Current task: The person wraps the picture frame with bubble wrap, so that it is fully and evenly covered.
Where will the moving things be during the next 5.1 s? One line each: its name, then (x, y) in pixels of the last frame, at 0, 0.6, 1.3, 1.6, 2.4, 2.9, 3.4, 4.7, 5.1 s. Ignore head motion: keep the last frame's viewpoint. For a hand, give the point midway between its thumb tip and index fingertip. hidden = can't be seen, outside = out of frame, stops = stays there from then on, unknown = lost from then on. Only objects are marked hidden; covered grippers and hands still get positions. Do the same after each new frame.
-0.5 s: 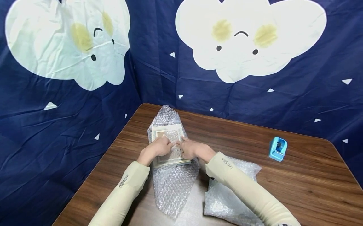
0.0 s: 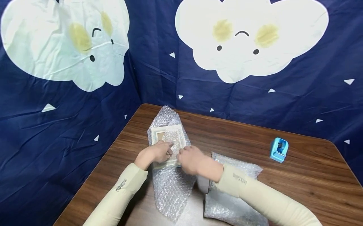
clear bubble wrap sheet: (171, 161) (172, 162) (171, 151) (171, 149) (170, 146) (171, 146) (171, 145) (171, 144) (172, 147)
left hand: (164, 158) (162, 156) (163, 153) (165, 141) (164, 150) (166, 147) (152, 115) (165, 111) (167, 127)
right hand: (177, 164) (172, 197) (172, 167) (168, 148) (171, 155) (165, 165) unknown

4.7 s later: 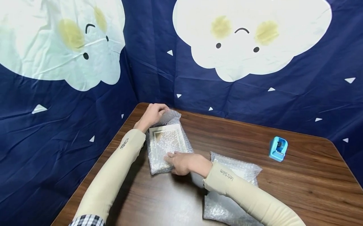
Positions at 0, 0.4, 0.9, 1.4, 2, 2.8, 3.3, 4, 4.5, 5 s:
clear bubble wrap sheet: (169, 144) (170, 148) (169, 148) (169, 149) (169, 151) (169, 152) (170, 154) (170, 157) (170, 158) (169, 160)
left hand: (163, 111) (165, 127) (163, 144) (164, 145) (166, 146) (159, 130) (153, 136) (147, 129) (148, 131) (143, 142)

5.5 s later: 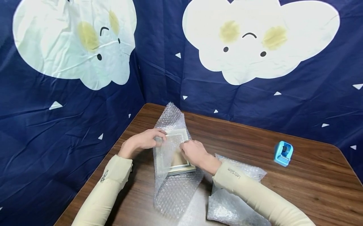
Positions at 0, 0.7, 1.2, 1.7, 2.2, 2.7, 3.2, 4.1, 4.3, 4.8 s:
clear bubble wrap sheet: (176, 159) (177, 159) (177, 160) (175, 149) (175, 149) (175, 147) (175, 147) (176, 147) (176, 147) (176, 151)
left hand: (158, 145) (167, 147) (168, 148) (169, 148) (170, 143) (167, 153) (169, 144) (169, 115) (169, 115) (172, 140)
right hand: (179, 153) (185, 154) (179, 199) (178, 171) (175, 153) (169, 166) (166, 173) stops

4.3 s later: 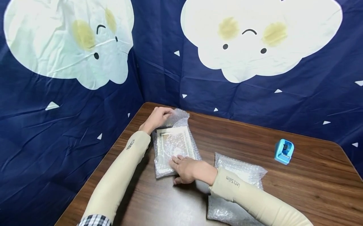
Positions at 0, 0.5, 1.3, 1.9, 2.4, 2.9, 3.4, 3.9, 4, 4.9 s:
left hand: (168, 114) (171, 139) (172, 142) (169, 148) (169, 148) unknown
right hand: (166, 173) (165, 173) (165, 172) (165, 172) (172, 167) (191, 154) (221, 148) (256, 147) (262, 147) (286, 156)

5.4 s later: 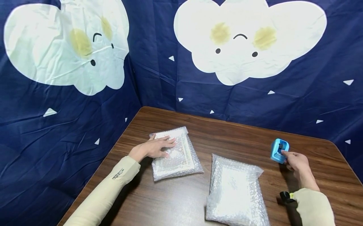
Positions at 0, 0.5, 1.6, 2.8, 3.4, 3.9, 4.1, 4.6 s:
piece of clear tape: hidden hidden hidden hidden (277, 159) (274, 160) (271, 161) (249, 151)
right hand: (279, 154) (279, 153) (276, 159) (276, 159) (272, 161) (269, 164) (265, 164) (245, 153)

